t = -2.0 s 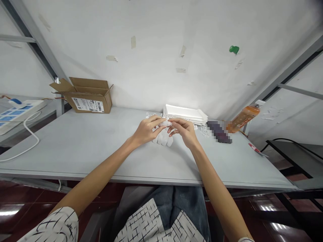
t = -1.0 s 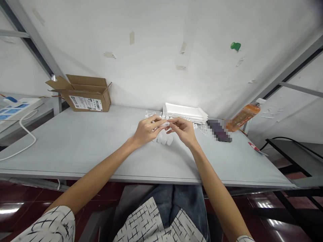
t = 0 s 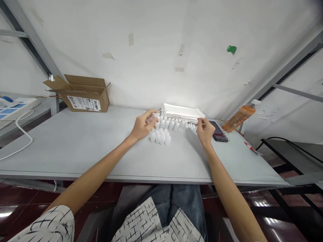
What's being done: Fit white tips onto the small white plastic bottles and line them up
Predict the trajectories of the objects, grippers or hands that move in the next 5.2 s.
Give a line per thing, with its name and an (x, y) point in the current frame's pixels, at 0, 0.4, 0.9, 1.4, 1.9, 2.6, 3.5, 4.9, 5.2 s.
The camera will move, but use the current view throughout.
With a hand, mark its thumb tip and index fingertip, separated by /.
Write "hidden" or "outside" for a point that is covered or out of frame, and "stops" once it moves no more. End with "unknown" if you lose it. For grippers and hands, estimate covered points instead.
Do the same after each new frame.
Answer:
small white plastic bottle: (153, 118) (150, 116) (153, 119) (149, 119) (154, 123) (155, 124) stops
small white bottle cap: hidden hidden (192, 126) (191, 125) (163, 117) (164, 122) (159, 125) stops
left hand: (158, 118)/(159, 114) (155, 117)/(155, 112) (160, 118)/(155, 121) (154, 111)/(150, 115) (158, 114)/(154, 120) (159, 119)/(156, 123) stops
right hand: (199, 121)/(196, 121) (194, 128)/(193, 124) (193, 128)/(191, 127) (193, 125)/(192, 127) (167, 116)/(167, 119) (168, 123)/(166, 124) (159, 126)/(158, 125) (159, 126)/(159, 125) (158, 126)/(158, 128)

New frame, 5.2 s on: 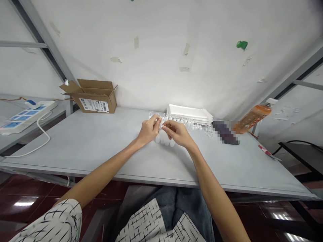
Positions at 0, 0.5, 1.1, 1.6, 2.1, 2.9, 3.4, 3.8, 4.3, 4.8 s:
small white plastic bottle: (159, 126) (160, 125) (161, 126) (161, 126) (160, 125) (164, 125) (165, 122) stops
small white bottle cap: (161, 125) (162, 122) hidden hidden hidden (167, 122) (170, 120) stops
left hand: (162, 120)/(160, 124) (164, 119)/(161, 123) (163, 121)/(163, 125) (162, 121)/(162, 125) (163, 118)/(161, 122) (162, 124)/(164, 128) (164, 122)/(168, 119) stops
right hand: (162, 127)/(163, 129) (163, 125)/(163, 129) (164, 124)/(169, 134) (161, 126)/(165, 134) (165, 126)/(163, 130) (169, 123)/(166, 122) (174, 121)/(172, 120) (174, 121)/(173, 121) (173, 121)/(171, 123) (173, 122)/(170, 123)

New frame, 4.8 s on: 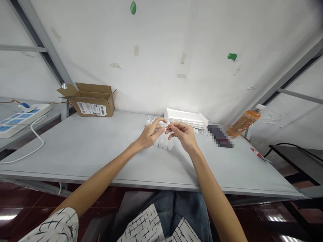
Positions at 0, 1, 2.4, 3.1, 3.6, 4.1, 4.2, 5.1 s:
small white plastic bottle: (163, 125) (163, 126) (142, 108) (145, 126) (147, 127) (150, 127) stops
small white bottle cap: (168, 124) (168, 125) (143, 107) (143, 122) (145, 124) (148, 122) stops
left hand: (165, 128)/(167, 124) (166, 128)/(167, 124) (146, 108)/(139, 98) (146, 126)/(143, 124) (147, 132)/(145, 131) (149, 133)/(147, 131) (149, 133)/(147, 131) (148, 133)/(143, 131)
right hand: (171, 126)/(169, 128) (171, 127)/(169, 129) (189, 125)/(184, 124) (202, 126)/(197, 125) (202, 125)/(198, 125) (203, 125)/(199, 124) stops

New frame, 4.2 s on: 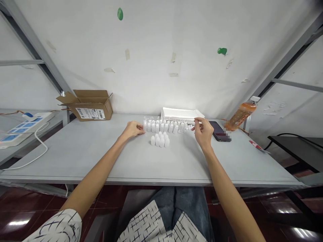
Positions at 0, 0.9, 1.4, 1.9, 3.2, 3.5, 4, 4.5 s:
small white plastic bottle: (153, 141) (153, 141) (153, 141) (153, 141) (150, 127) (148, 124) (150, 124) (154, 129)
thin white bottle tip: hidden hidden hidden hidden (179, 135) (180, 131) (182, 119) (166, 123)
left hand: (146, 133)/(144, 131) (145, 133)/(141, 131) (139, 135)/(134, 135) (152, 143)/(152, 138) (157, 133)/(152, 133) (154, 125)/(150, 129) (151, 126)/(148, 129) (156, 129)/(159, 126)
right hand: (197, 121)/(194, 121) (199, 122)/(196, 121) (197, 129)/(194, 127) (192, 130)/(190, 128) (180, 135)/(180, 136) (180, 130)/(181, 133) (182, 115)/(182, 118) (167, 123)/(168, 125)

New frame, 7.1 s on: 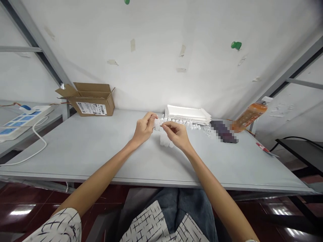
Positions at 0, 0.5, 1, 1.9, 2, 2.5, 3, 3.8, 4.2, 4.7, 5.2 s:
small white plastic bottle: (156, 123) (157, 124) (158, 124) (159, 125) (159, 126) (160, 126) (163, 127) (163, 127) (164, 129) (163, 128) (164, 126)
thin white bottle tip: (161, 124) (163, 125) (163, 124) (162, 124) (162, 124) (161, 125) (167, 125) stops
left hand: (156, 115)/(157, 120) (160, 119)/(159, 123) (159, 120)/(159, 124) (160, 121)/(160, 127) (160, 122)/(160, 127) (159, 122)/(161, 124) (167, 128)/(168, 122) (166, 128)/(166, 127) (167, 131)/(167, 129) (165, 131)/(164, 129) (166, 130)/(165, 121)
right hand: (163, 125)/(161, 129) (164, 127)/(162, 127) (165, 127)/(162, 128) (163, 128)/(162, 126) (162, 129)/(161, 127) (162, 129)/(159, 127) (167, 126)/(166, 123) (169, 125)/(169, 125) (169, 130)/(165, 125) (166, 129)/(164, 126) (167, 127)/(167, 125)

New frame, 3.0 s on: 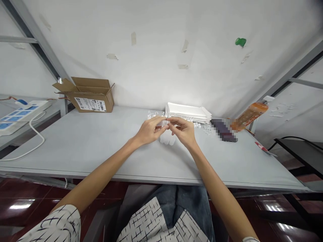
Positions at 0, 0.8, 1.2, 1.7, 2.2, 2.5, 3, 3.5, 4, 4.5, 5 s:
left hand: (168, 126)/(169, 120) (167, 126)/(167, 124) (168, 129)/(167, 126) (165, 129)/(164, 127) (166, 127)/(166, 119) (165, 122)/(167, 121) (169, 125)/(171, 124) (169, 126)/(173, 122) (168, 127)/(173, 123) stops
right hand: (168, 124)/(167, 121) (170, 123)/(170, 123) (170, 128)/(166, 122) (167, 127)/(165, 123) (168, 125)/(168, 123) (169, 124)/(169, 122) (170, 124)/(173, 124) stops

